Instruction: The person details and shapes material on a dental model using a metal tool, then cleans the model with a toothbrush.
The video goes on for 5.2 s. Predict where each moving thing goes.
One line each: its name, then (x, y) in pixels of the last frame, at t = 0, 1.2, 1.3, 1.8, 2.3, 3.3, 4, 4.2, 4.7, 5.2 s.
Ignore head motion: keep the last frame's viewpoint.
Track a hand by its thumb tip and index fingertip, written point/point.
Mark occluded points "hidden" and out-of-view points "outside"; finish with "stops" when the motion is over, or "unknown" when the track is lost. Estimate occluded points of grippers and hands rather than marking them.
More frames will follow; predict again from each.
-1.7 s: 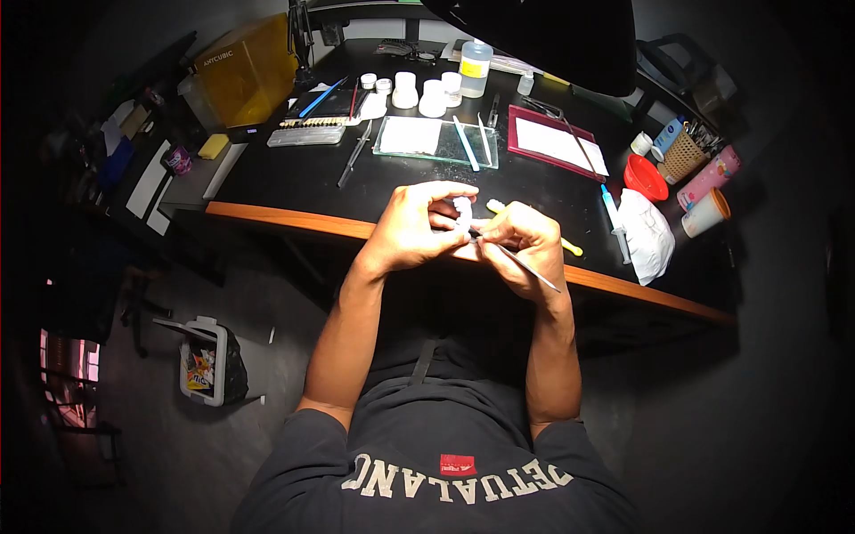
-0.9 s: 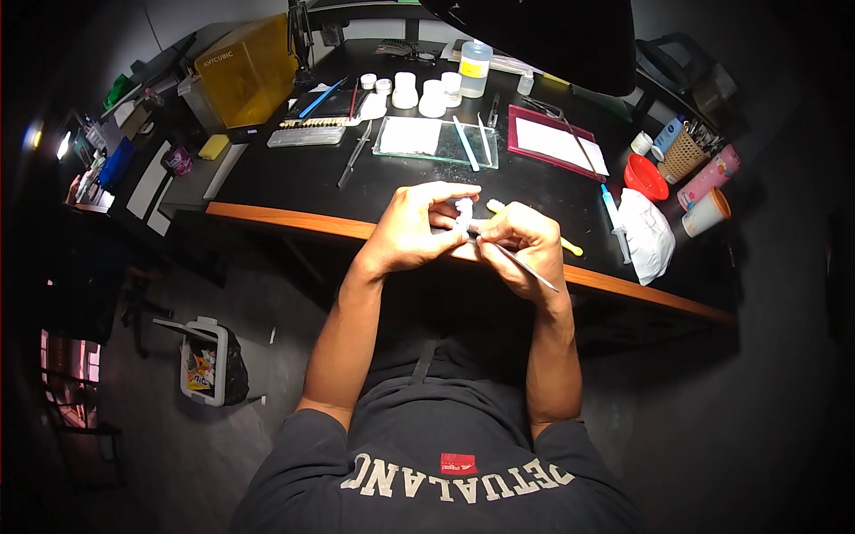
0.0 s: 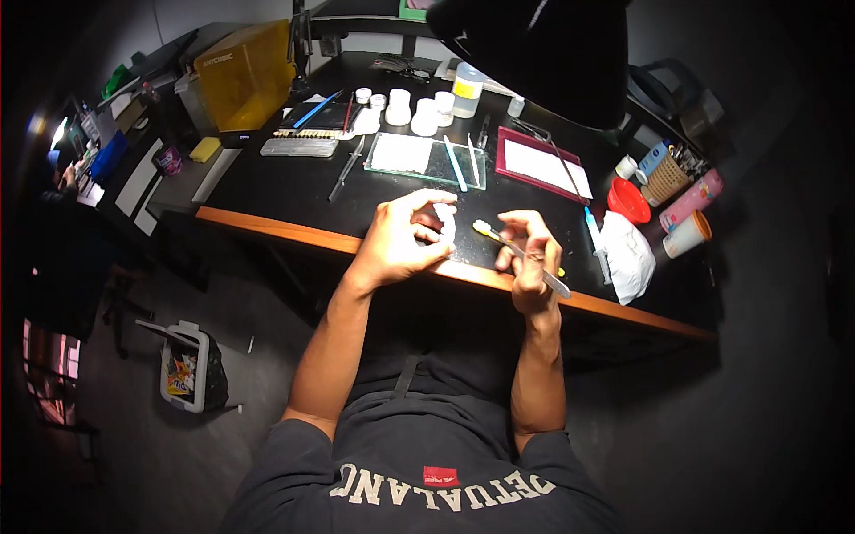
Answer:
small white dental model: (446, 220) (459, 226) (456, 226) (452, 222) (451, 224) (447, 207) (453, 219) (454, 218) (457, 222) (470, 242)
metal scalpel: (534, 266) (513, 268) (509, 269) (505, 261) (507, 261) (518, 260) (523, 256) (520, 256) (519, 256) (512, 263)
yellow toothbrush: (518, 248) (500, 244) (495, 247) (485, 242) (486, 243) (502, 242) (507, 233) (504, 237) (499, 247) (562, 267)
left hand: (450, 246)/(454, 201) (460, 252)/(465, 211) (460, 249)/(464, 207) (458, 246)/(461, 208) (446, 224)/(451, 211) (438, 208)/(436, 198) (445, 229)/(446, 204) (447, 227)/(445, 203) (450, 232)/(447, 208) (454, 261)/(449, 237)
right hand: (547, 230)/(503, 222) (498, 247)/(499, 236) (492, 250)/(493, 240) (488, 242)/(486, 234) (488, 242)/(488, 235) (499, 240)/(499, 233) (508, 233)/(509, 227) (504, 237)/(506, 232) (500, 239)/(505, 231) (488, 249)/(491, 239)

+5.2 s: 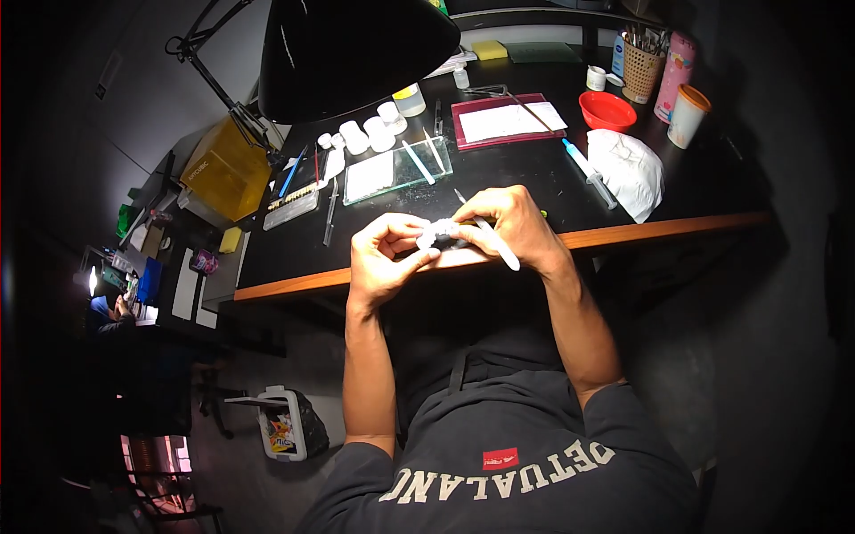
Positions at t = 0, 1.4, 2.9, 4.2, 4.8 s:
left hand: (434, 254)/(418, 235) (444, 262)/(435, 220) (443, 256)/(425, 206) stops

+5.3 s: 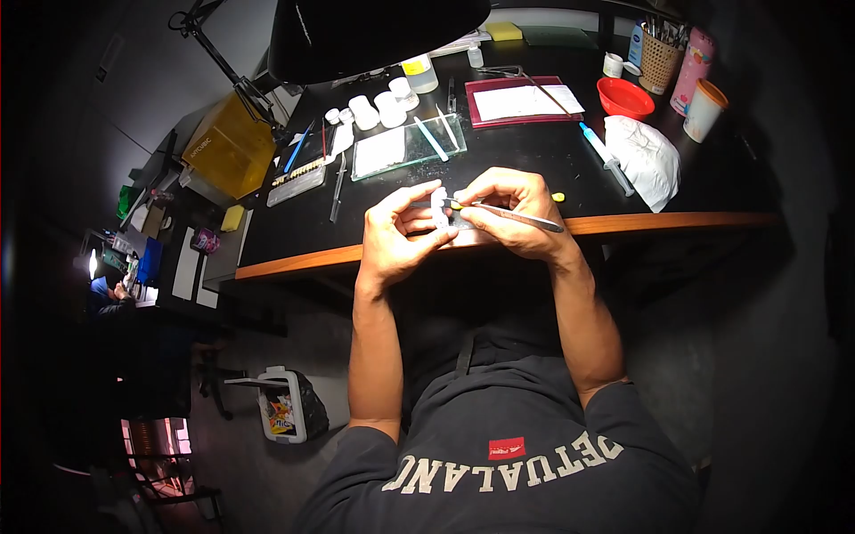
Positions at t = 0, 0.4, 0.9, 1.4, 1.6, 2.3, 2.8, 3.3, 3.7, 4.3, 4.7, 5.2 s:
left hand: (451, 232)/(437, 183) (455, 239)/(444, 189) (456, 241)/(446, 188) (460, 246)/(449, 193) (459, 248)/(450, 194) (456, 241)/(447, 194) (441, 225)/(441, 190) (435, 215)/(432, 192) stops
right hand: (464, 210)/(462, 203) (470, 210)/(467, 204) (473, 215)/(471, 208) (470, 215)/(472, 210) (472, 213)/(473, 209) (474, 212)/(475, 207) (472, 215)/(474, 214) (471, 216)/(470, 214) (472, 218)/(470, 215) (476, 219)/(476, 216) (472, 224)/(468, 218) (474, 223)/(469, 219)

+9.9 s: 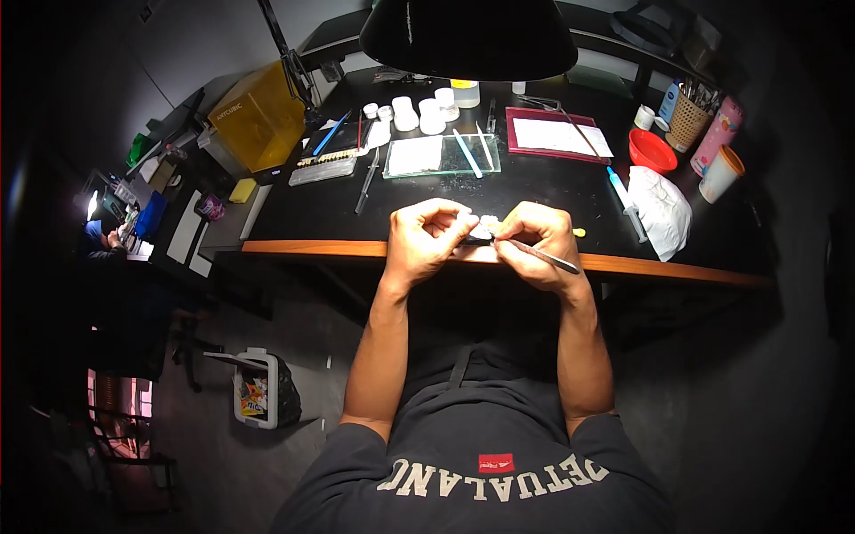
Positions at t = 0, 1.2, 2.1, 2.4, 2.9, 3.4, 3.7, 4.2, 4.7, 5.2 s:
small white dental model: (478, 226) (479, 225) (477, 220) (477, 220) (478, 221) (478, 220) (479, 221) (478, 221) (478, 222) (465, 211)
left hand: (475, 221)/(468, 217) (480, 237)/(470, 228) (471, 223)/(466, 216) (471, 222)/(466, 217) (471, 222)/(466, 216) (471, 222)/(466, 215) (472, 223)/(467, 217) (470, 222)/(466, 216) (470, 222)/(466, 215) (460, 207)/(460, 204)
right hand: (502, 241)/(504, 240) (503, 238)/(506, 237) (502, 235)/(506, 237) (503, 239)/(507, 240) (503, 236)/(506, 240) (505, 242)/(507, 239) (501, 241)/(503, 240) (504, 242)/(505, 240) (503, 241)/(505, 239) (559, 189)/(512, 212)

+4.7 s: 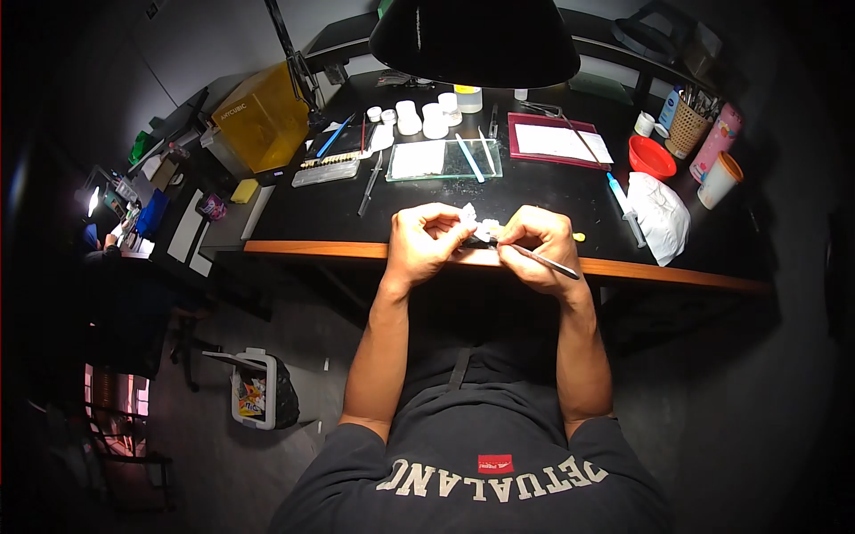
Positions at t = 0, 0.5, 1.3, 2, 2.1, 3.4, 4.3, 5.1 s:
small white dental model: (480, 226) (467, 215) (471, 217) (470, 220) (471, 220) (472, 221) (403, 337) (386, 352)
metal scalpel: (530, 255) (536, 253) (573, 231) (577, 238) (578, 237) (555, 220) stops
yellow toothbrush: (578, 236) (578, 236) (578, 236) (578, 236) (578, 236) (528, 236) (442, 340) (437, 350)
left hand: (472, 226)/(468, 219) (463, 211)/(462, 208) (465, 210)/(462, 207) (465, 209)/(462, 211) (466, 209)/(463, 208) (467, 216)/(465, 210) (403, 344)/(394, 331) (384, 356)/(380, 343)
right hand: (504, 245)/(506, 243) (560, 194)/(514, 216) (563, 218)/(568, 214) (564, 218)/(571, 217) (563, 218)/(570, 216) (537, 239)/(548, 227) (441, 342)/(454, 348) (439, 345)/(454, 355)

